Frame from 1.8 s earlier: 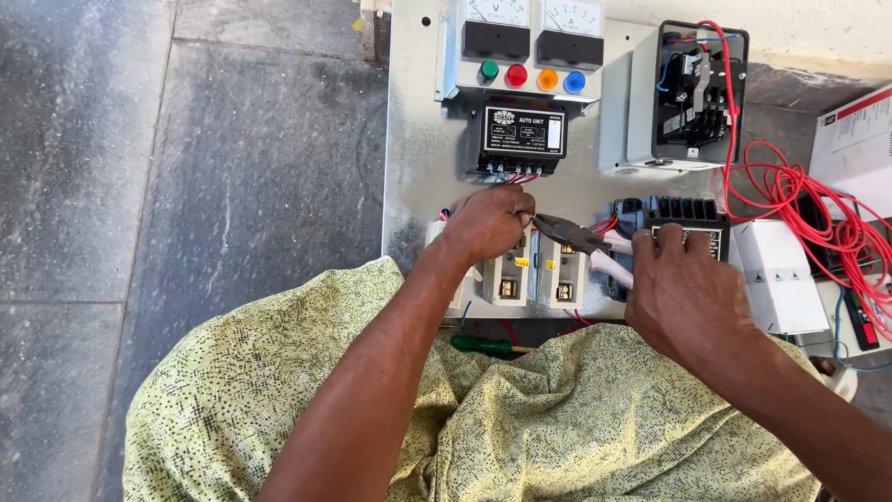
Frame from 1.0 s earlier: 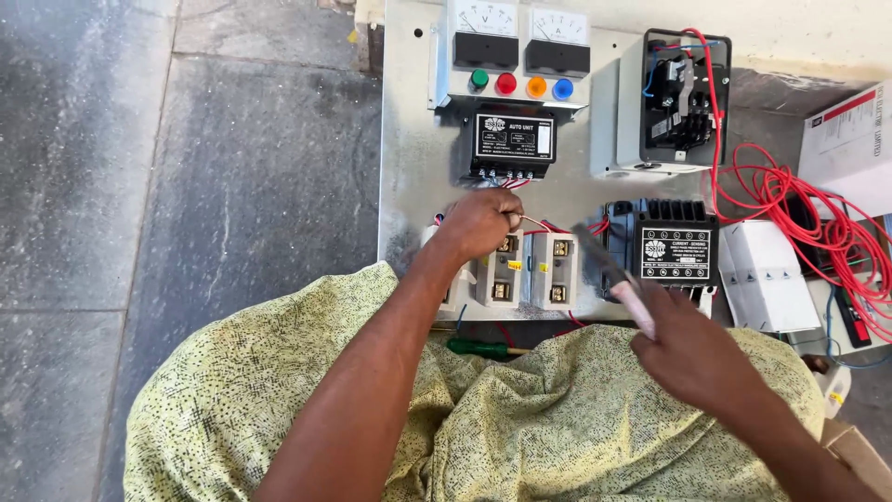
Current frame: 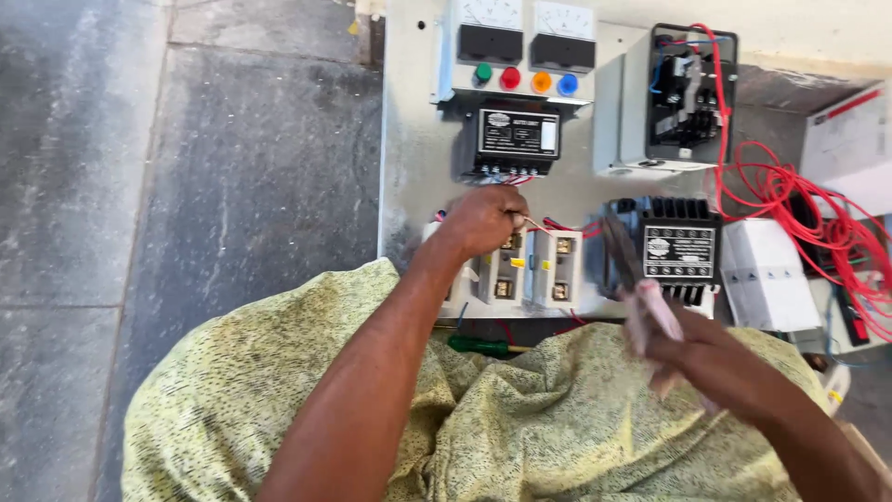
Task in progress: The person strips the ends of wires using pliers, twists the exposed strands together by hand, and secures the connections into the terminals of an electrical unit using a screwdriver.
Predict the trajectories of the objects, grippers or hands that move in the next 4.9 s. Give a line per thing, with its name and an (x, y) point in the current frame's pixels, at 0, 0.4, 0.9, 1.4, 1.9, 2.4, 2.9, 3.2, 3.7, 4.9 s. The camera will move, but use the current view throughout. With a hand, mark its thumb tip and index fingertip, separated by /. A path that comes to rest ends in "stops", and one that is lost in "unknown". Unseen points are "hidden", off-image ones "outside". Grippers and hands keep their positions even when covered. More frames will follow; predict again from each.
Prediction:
pink-handled pliers: (648, 300) (608, 255) (589, 284) (630, 311) (595, 279) (628, 318) (602, 262) (598, 271) (620, 315) (630, 295)
right hand: (637, 340)/(631, 303) (643, 288)/(648, 237) (587, 310)/(571, 310) (621, 357)/(628, 316) (609, 320)/(630, 276) (608, 346)/(599, 328) (634, 296)/(645, 252) (617, 309)/(628, 289) (611, 349)/(591, 325) (635, 342)/(640, 280)

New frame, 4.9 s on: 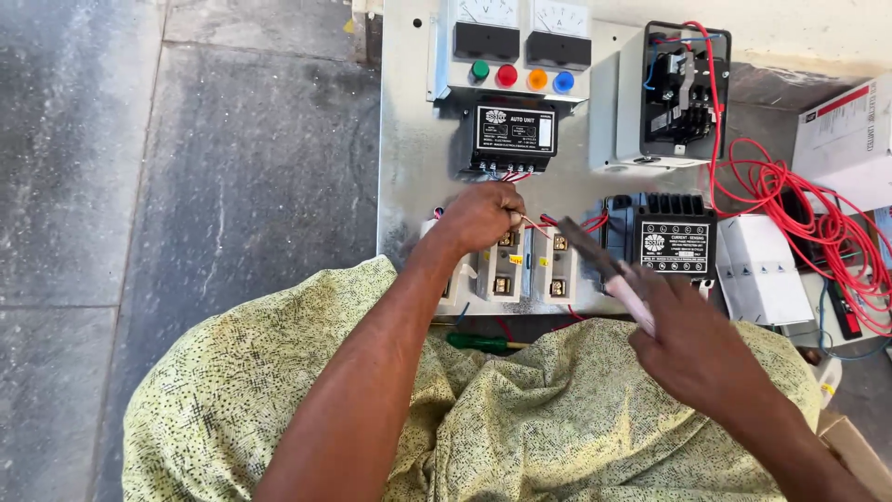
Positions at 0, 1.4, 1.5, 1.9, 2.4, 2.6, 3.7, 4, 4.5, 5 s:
pink-handled pliers: (624, 289) (603, 174) (592, 172) (573, 167) (570, 179) stops
right hand: (630, 335)/(634, 273) (595, 191)/(623, 190) (584, 189)/(619, 177) (562, 202)/(595, 171) (552, 232)/(558, 206) (545, 216)/(553, 216) (554, 194)/(545, 221) (534, 213)/(550, 219) (552, 208)/(559, 199) (538, 196)/(541, 218)

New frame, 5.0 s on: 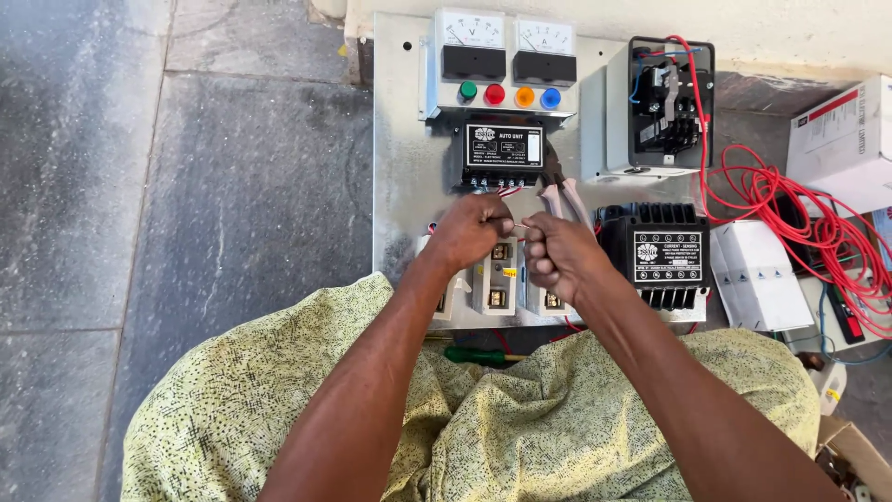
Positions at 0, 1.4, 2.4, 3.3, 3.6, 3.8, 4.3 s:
pink-handled pliers: (562, 197) (562, 197) (562, 197) (585, 201) (647, 210) (619, 252) (599, 246)
right hand: (533, 216)/(536, 237) (534, 216)/(531, 207) (525, 227)/(522, 216) (565, 203)/(589, 192) (648, 204)/(617, 213) (606, 287)/(604, 279) (630, 273)/(621, 218)

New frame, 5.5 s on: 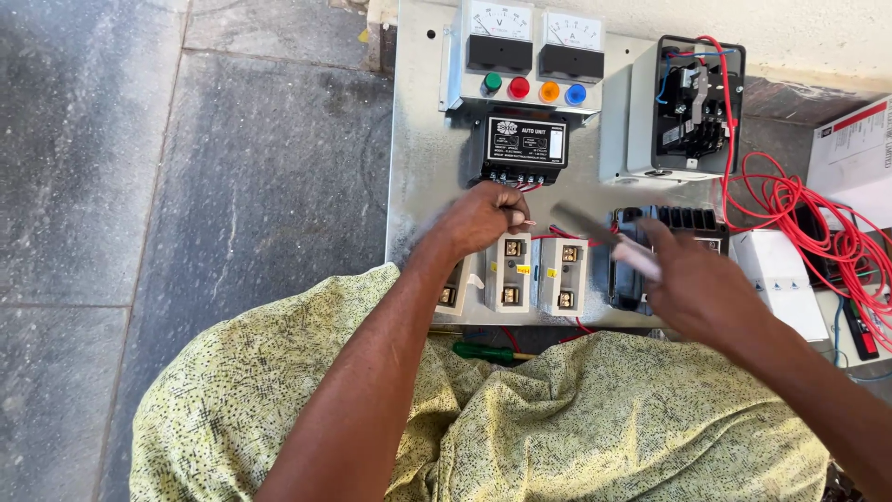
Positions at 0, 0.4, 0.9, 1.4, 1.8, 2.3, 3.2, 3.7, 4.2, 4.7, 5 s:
pink-handled pliers: (630, 252) (618, 201) (583, 187) stops
green-handled screwdriver: (510, 354) (510, 354) (510, 354) (510, 354) (510, 354) (508, 342) (569, 249) (549, 239) (560, 244) (553, 237) (544, 237)
bunch of thin wires with stripped ends: (525, 222) (523, 221) (525, 221) (526, 229) (524, 224) (525, 217) (508, 225) (505, 223) (504, 213) stops
left hand: (522, 218)/(528, 226) (521, 220)/(528, 225) (516, 212)/(530, 219) (504, 230)/(525, 226) (503, 228)/(526, 223) (502, 226)/(526, 211) (497, 264)/(515, 247) (494, 233)/(504, 224) (496, 217)/(507, 205) stops
right hand: (643, 281)/(643, 220) (610, 202)/(615, 229) (569, 212)/(602, 194) (566, 217)/(604, 198) (532, 312)/(531, 308) (488, 353)/(488, 320) (539, 230)/(542, 224) (516, 224)/(523, 235) (519, 219)/(518, 213) (517, 218)/(513, 215) (512, 220)/(512, 216)

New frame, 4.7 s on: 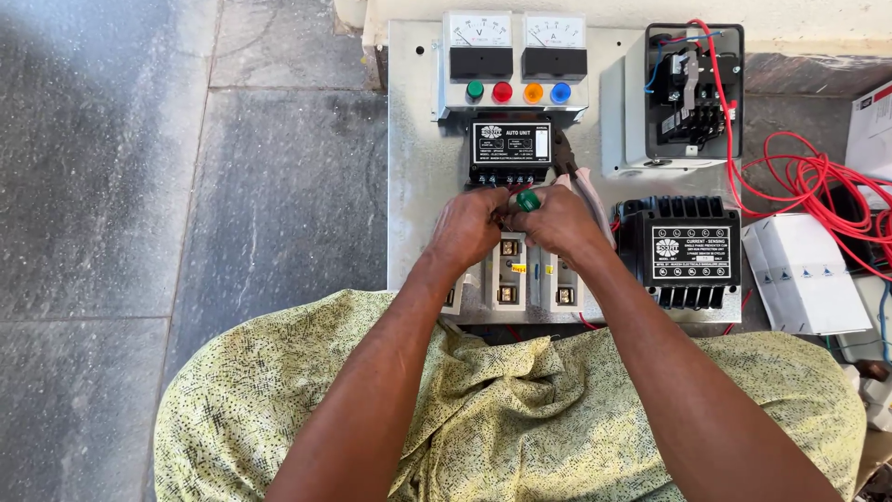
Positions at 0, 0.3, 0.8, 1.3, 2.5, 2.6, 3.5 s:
green-handled screwdriver: (549, 238) (542, 239) (538, 239) (539, 238) (559, 249) stops
left hand: (488, 222)/(505, 203) (489, 223)/(505, 207) (486, 222)/(503, 205) (492, 222)/(506, 214) (490, 225)/(509, 216) (491, 223)/(507, 217) (498, 222)/(515, 219)

